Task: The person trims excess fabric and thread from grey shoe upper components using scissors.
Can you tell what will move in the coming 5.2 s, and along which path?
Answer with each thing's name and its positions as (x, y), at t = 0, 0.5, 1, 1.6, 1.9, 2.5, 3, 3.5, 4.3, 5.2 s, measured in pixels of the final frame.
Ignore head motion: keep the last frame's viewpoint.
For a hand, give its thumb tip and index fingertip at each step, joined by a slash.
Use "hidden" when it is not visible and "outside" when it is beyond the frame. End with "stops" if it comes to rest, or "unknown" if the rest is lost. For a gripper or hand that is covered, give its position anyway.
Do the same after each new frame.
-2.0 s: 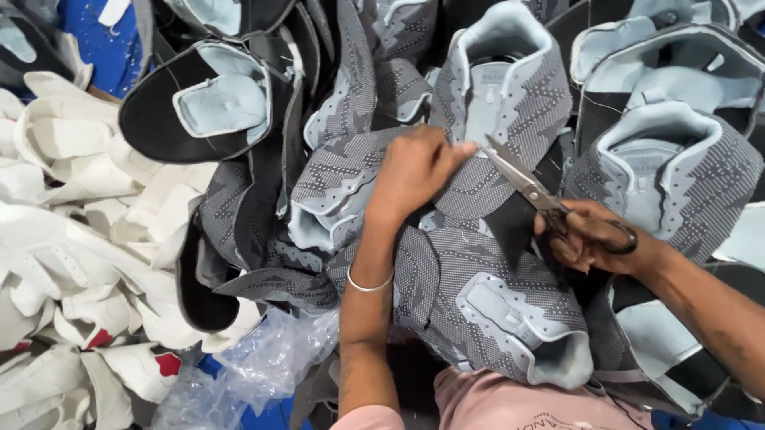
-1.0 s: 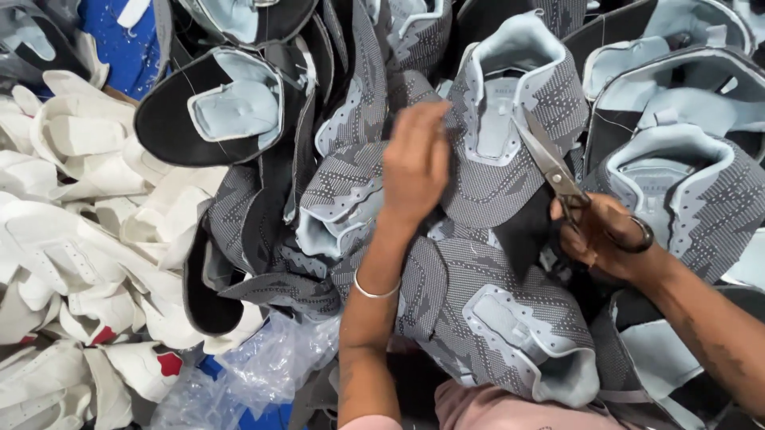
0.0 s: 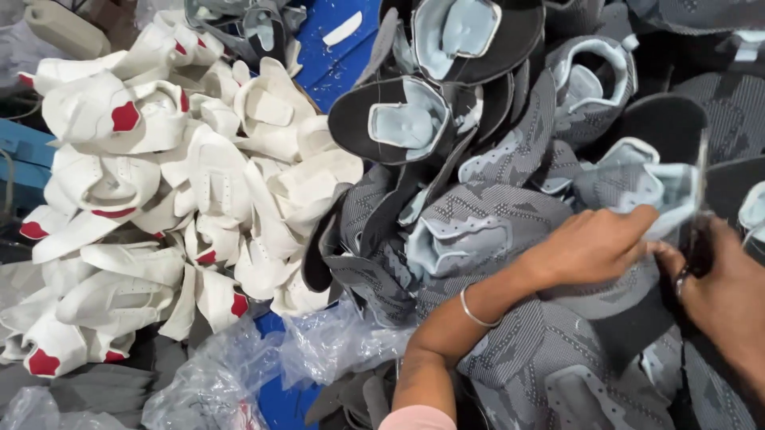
large metal scissors: (698, 221) (717, 281) (689, 303) (677, 297) (714, 292) (672, 294) (676, 300) (731, 292) (738, 305) (698, 325)
grey knit shoe upper: (628, 221) (636, 223) (643, 226) (647, 231) (666, 229) (651, 232) (650, 228) (653, 228) (667, 261) (663, 249)
left hand: (650, 245)/(640, 225) (623, 208)/(632, 170) (628, 218)/(628, 212) (620, 223)/(620, 226) (634, 209)/(628, 178) (644, 210)/(641, 204) (626, 197)/(622, 198) (638, 204)/(622, 155) (635, 252)/(648, 235) (621, 211)/(626, 200)
right hand: (669, 253)/(704, 256) (717, 319)/(697, 293) (739, 351)/(665, 324) (692, 345)/(651, 318) (736, 342)/(678, 303) (682, 328)/(634, 289) (723, 343)/(639, 301) (727, 326)/(696, 285) (686, 325)/(713, 291) (646, 343)/(676, 332)

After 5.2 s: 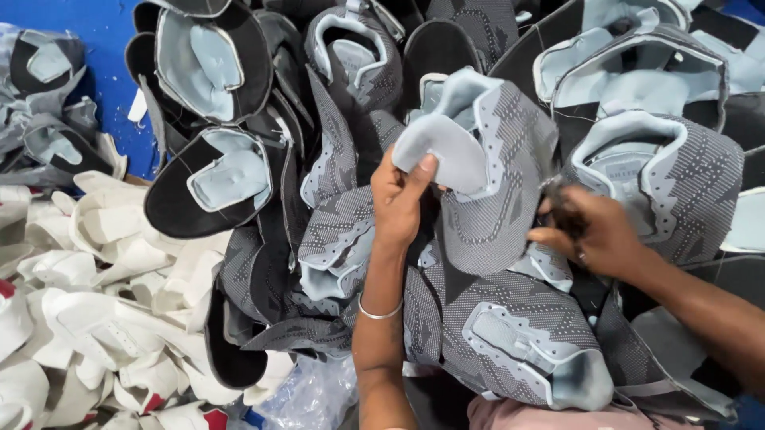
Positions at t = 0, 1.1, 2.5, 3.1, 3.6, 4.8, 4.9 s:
large metal scissors: (557, 205) (584, 161) (585, 159) (582, 160) (599, 170) (600, 186) (599, 188)
grey knit shoe upper: (488, 167) (505, 171) (500, 191) (500, 193) (507, 199) (452, 118) (443, 112)
left hand: (429, 162)/(432, 146) (489, 179)/(449, 116) (459, 176)/(452, 151) (460, 203)/(460, 192) (539, 313)/(530, 213) (379, 196)/(370, 166) (375, 196)/(366, 167)
right hand: (531, 245)/(547, 220) (549, 214)/(534, 175) (554, 233)/(557, 211) (567, 226)/(560, 226) (586, 231)/(566, 198) (571, 233)/(556, 197) (569, 234)/(554, 198)

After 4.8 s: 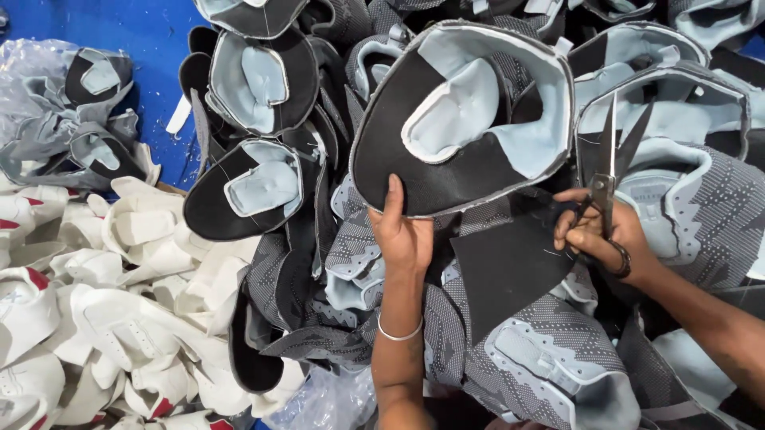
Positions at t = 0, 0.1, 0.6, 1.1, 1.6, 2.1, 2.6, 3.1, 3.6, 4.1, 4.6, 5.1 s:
large metal scissors: (604, 189) (602, 190) (603, 190) (604, 190) (605, 192) (605, 195) (582, 200) (528, 150) (511, 150) (500, 101) (579, 153) (459, 202)
grey knit shoe upper: (464, 119) (456, 113) (512, 180) (401, 99) outside stops
grey knit shoe upper: hidden hidden hidden hidden outside (469, 3) (459, 157) (464, 156) (471, 169) (467, 177) (376, 183) (399, 250)
left hand: (392, 182)/(386, 155) (388, 182)/(382, 155) (419, 198)/(419, 181) (266, 219)/(240, 193) (489, 115)/(480, 93) (506, 83)/(502, 43) (501, 261)/(487, 241) (508, 260)/(495, 249) (514, 260)/(500, 255) (518, 268)/(503, 263) (337, 279)/(354, 257) (377, 331)/(372, 301)
right hand: (575, 232)/(561, 199) (573, 233)/(559, 200) (573, 231)/(566, 201) (571, 228)/(566, 200) (567, 237)/(564, 205) (574, 232)/(565, 204) (566, 237)/(553, 213) (513, 186)/(552, 167) (504, 185)/(539, 159) (492, 140)/(538, 126) (586, 202)/(582, 188) (472, 228)/(463, 238)

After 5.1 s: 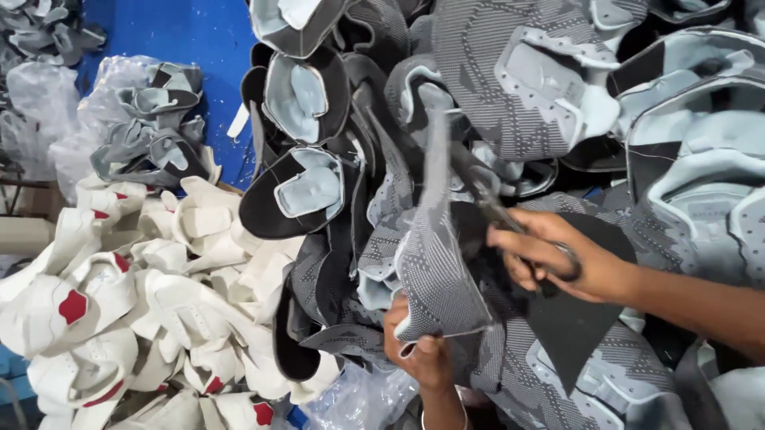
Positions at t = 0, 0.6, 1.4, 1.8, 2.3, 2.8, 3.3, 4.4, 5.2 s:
large metal scissors: (496, 215) (557, 224) (634, 235) (612, 257) (624, 261) (613, 254) (605, 253) (600, 257) (569, 224)
grey knit shoe upper: (436, 263) (534, 185) (521, 211) (530, 209) (525, 208) (526, 202) (524, 198) (522, 204) (515, 200)
left hand: (414, 343)/(410, 313) (389, 216)/(416, 213) (527, 225)/(528, 218) (528, 221)/(532, 211) (534, 227)/(521, 226) (543, 232)/(521, 227) (537, 224)/(531, 225) (487, 201)/(483, 200) (488, 204)/(486, 199)
right hand: (509, 241)/(502, 251) (657, 211)/(634, 205) (634, 275)/(634, 259) (646, 261)/(610, 289) (671, 268)/(629, 293) (667, 260)/(630, 295) (651, 274)/(618, 290) (638, 278)/(605, 290) (587, 232)/(567, 250)

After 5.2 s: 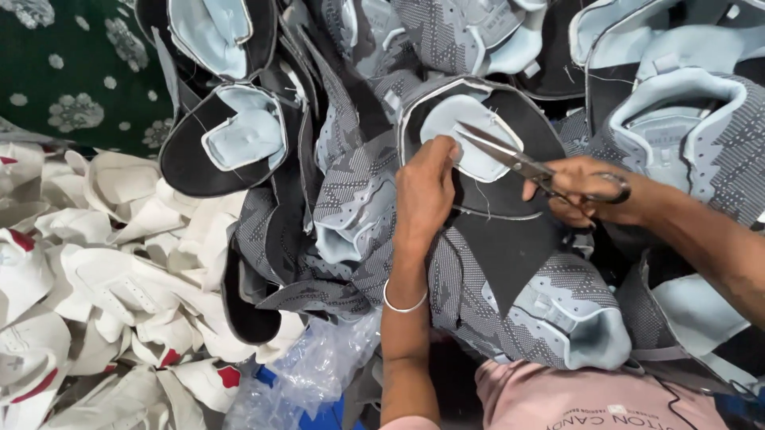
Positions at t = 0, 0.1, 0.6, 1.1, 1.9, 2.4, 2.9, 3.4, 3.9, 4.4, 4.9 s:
large metal scissors: (534, 172) (531, 178) (532, 180) (528, 182) (555, 197) (643, 232) (613, 239) (608, 244) (607, 228) (619, 228) (598, 251)
grey knit shoe upper: (480, 147) (482, 147) (488, 145) (490, 146) (478, 162) (536, 231) (500, 215) (503, 212) (504, 208) (522, 208) (523, 212)
left hand: (451, 152)/(449, 146) (458, 151)/(453, 147) (457, 152)/(457, 154) (469, 165)/(468, 163) (442, 149)/(437, 134) (511, 178)/(523, 158) (504, 162)/(515, 146) (507, 163)/(519, 147) (503, 162)/(515, 149) (524, 205)/(529, 178) (516, 193)/(516, 189)
right hand: (553, 181)/(529, 200) (544, 198)/(528, 203) (561, 209)/(539, 214) (551, 217)/(531, 215) (593, 228)/(562, 221) (708, 283)/(655, 270) (652, 295)/(626, 281) (659, 279)/(624, 283) (654, 279)/(622, 272) (659, 260)/(622, 275) (655, 245)/(612, 293)

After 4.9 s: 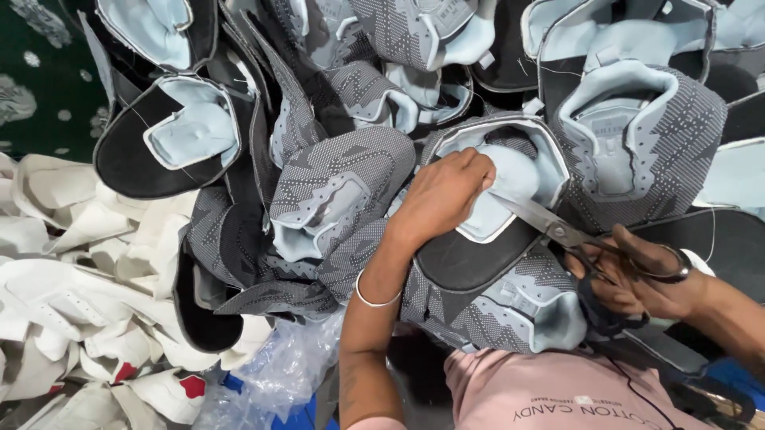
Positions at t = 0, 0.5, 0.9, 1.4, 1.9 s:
large metal scissors: (564, 233) (577, 229) (568, 243) (573, 197) (550, 135)
grey knit shoe upper: (490, 201) (496, 196) (496, 196) (485, 189) (490, 171)
left hand: (482, 181)/(481, 177) (413, 154)/(408, 121) (452, 175)/(451, 153) (431, 159)/(427, 147) (457, 163)/(459, 146)
right hand: (618, 223)/(580, 273) (608, 254)/(592, 276) (589, 264)/(582, 282) (574, 250)/(575, 237) (534, 170)/(566, 142)

